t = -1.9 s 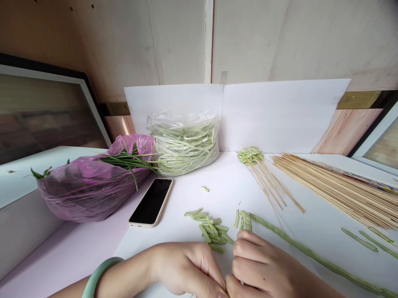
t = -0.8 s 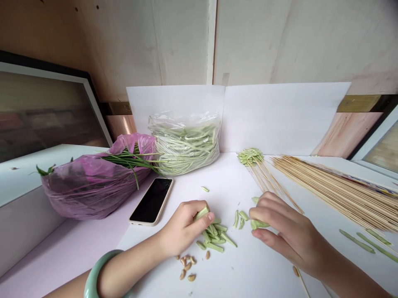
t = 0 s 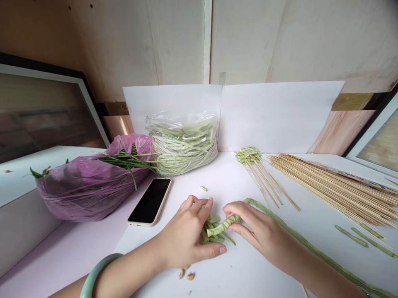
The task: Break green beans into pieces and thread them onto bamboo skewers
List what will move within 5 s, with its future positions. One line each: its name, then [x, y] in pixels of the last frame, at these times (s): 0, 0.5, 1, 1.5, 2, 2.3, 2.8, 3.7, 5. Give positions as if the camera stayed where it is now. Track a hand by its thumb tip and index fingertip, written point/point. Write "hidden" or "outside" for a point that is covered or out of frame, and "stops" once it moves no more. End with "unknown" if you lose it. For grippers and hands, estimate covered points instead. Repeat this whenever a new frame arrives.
long green bean: [229, 223] [219, 228] [217, 233] [222, 248] [223, 274] [240, 223] [238, 215] [218, 236] [243, 222]
left hand: [226, 252]/[222, 211] [225, 235]/[217, 239] [225, 238]/[215, 249] [229, 253]/[205, 264] [217, 262]/[188, 272] [217, 216]/[205, 232] [211, 211]/[216, 215] [228, 241]/[215, 244] [205, 222]/[216, 219]
right hand: [236, 221]/[224, 216] [229, 226]/[220, 229] [228, 230]/[228, 248] [228, 245]/[230, 263] [228, 260]/[237, 280] [244, 224]/[239, 232] [247, 225]/[217, 213] [230, 230]/[232, 249] [242, 224]/[240, 232]

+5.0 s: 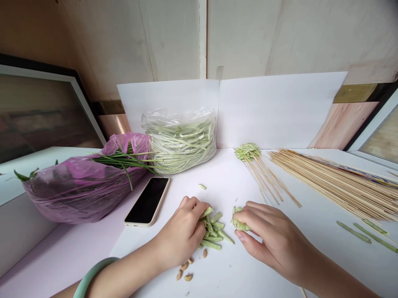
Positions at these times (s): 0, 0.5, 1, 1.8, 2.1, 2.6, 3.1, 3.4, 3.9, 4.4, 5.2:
long green bean: [241, 223] [219, 223] [221, 230] [227, 281] [249, 240] [233, 224] [223, 240] [224, 231] [222, 254] [232, 292] [255, 234]
left hand: [203, 222]/[214, 218] [223, 240]/[221, 229] [219, 232]/[219, 238] [227, 293]/[206, 291] [220, 253]/[205, 269] [215, 235]/[217, 212] [228, 249]/[218, 244] [219, 232]/[216, 238] [221, 259]/[205, 264] outside/[204, 294] [203, 219]/[194, 242]
right hand: [240, 224]/[238, 233] [244, 234]/[209, 212] [227, 234]/[226, 238] [227, 289]/[254, 294] [236, 242]/[262, 253] [238, 230]/[225, 232] [232, 240]/[222, 239] [224, 233]/[227, 245] [231, 257]/[235, 269] outside/[265, 290] [243, 232]/[255, 255]

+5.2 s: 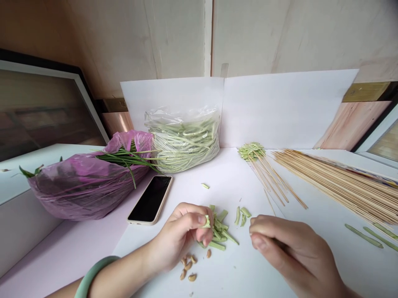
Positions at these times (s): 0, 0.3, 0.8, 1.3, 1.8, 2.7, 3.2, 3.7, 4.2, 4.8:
long green bean: [264, 236] [263, 227] [237, 236] [231, 244] [233, 242] [338, 281] [333, 277] [254, 276] [283, 274] [267, 270]
left hand: [209, 219]/[200, 242] [212, 213]/[214, 220] [213, 219]/[217, 215] [230, 239]/[226, 252] [231, 243]/[223, 253] outside outside [234, 283]/outside [200, 197]/[199, 227] [224, 237]/[217, 192]
right hand: [251, 234]/[264, 258] [248, 215]/[252, 232] [237, 237]/[220, 239] [231, 247]/[218, 220] [231, 241]/[232, 252] outside unknown

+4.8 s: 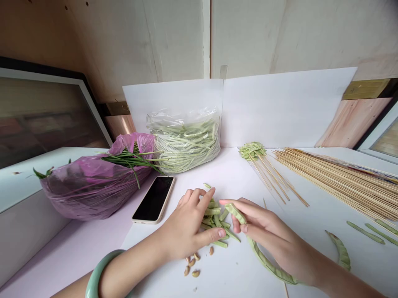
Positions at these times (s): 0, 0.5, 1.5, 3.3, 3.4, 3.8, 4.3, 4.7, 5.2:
long green bean: [267, 263] [228, 233] [267, 281] [270, 228] [264, 282] [246, 234] [272, 233] [229, 234] [238, 271]
left hand: [226, 233]/[218, 190] [231, 236]/[225, 236] [235, 263]/[204, 278] outside [237, 279]/[205, 291] [212, 199]/[215, 190] [235, 240]/[222, 231] [230, 234]/[227, 247] [243, 276]/[220, 284]
right hand: [239, 222]/[224, 217] [227, 238]/[222, 221] [254, 285]/outside [250, 294]/outside [252, 278]/outside [240, 232]/[256, 250] [239, 239]/[214, 219] [230, 233]/[232, 243] [231, 270]/[255, 293]

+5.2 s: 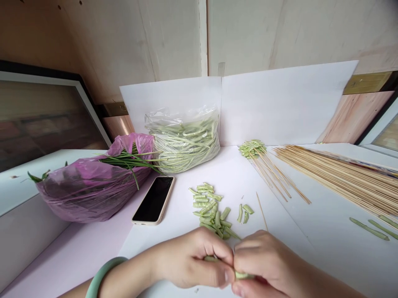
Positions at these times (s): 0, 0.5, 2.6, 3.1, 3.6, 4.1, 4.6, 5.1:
long green bean: [239, 273] [278, 294] [292, 272] [254, 224] [238, 238] [236, 236] [248, 272] [255, 240]
left hand: [244, 279]/[221, 287] outside [225, 297]/outside [218, 228]/[219, 209] [234, 250]/[228, 241] [231, 237]/[225, 252] [242, 285]/[209, 284] [216, 214]/[206, 241]
right hand: [233, 272]/[257, 295] outside [263, 275]/[301, 292] [245, 228]/[250, 239] [242, 238]/[236, 240] [234, 237]/[248, 253] [234, 283]/[267, 284] unknown

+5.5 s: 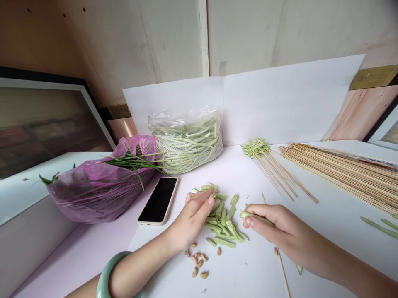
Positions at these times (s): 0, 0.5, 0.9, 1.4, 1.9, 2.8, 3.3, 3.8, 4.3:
long green bean: [266, 222] [241, 229] [241, 240] [238, 239] [269, 283] [237, 217] [245, 238] [254, 290] [245, 278]
left hand: [213, 197]/[217, 191] [239, 239]/[227, 221] [236, 240]/[224, 252] [242, 244]/[222, 254] outside/[204, 297] [230, 231]/[218, 185] [245, 251]/[238, 254] [257, 297]/[217, 288] [241, 274]/[219, 295]
right hand: [245, 218]/[256, 237] [239, 233]/[229, 223] [237, 243]/[256, 251] [241, 242]/[253, 258] [250, 274]/[271, 287] [242, 220]/[230, 222] [247, 241]/[241, 243] [243, 295]/outside [246, 267]/[251, 289]

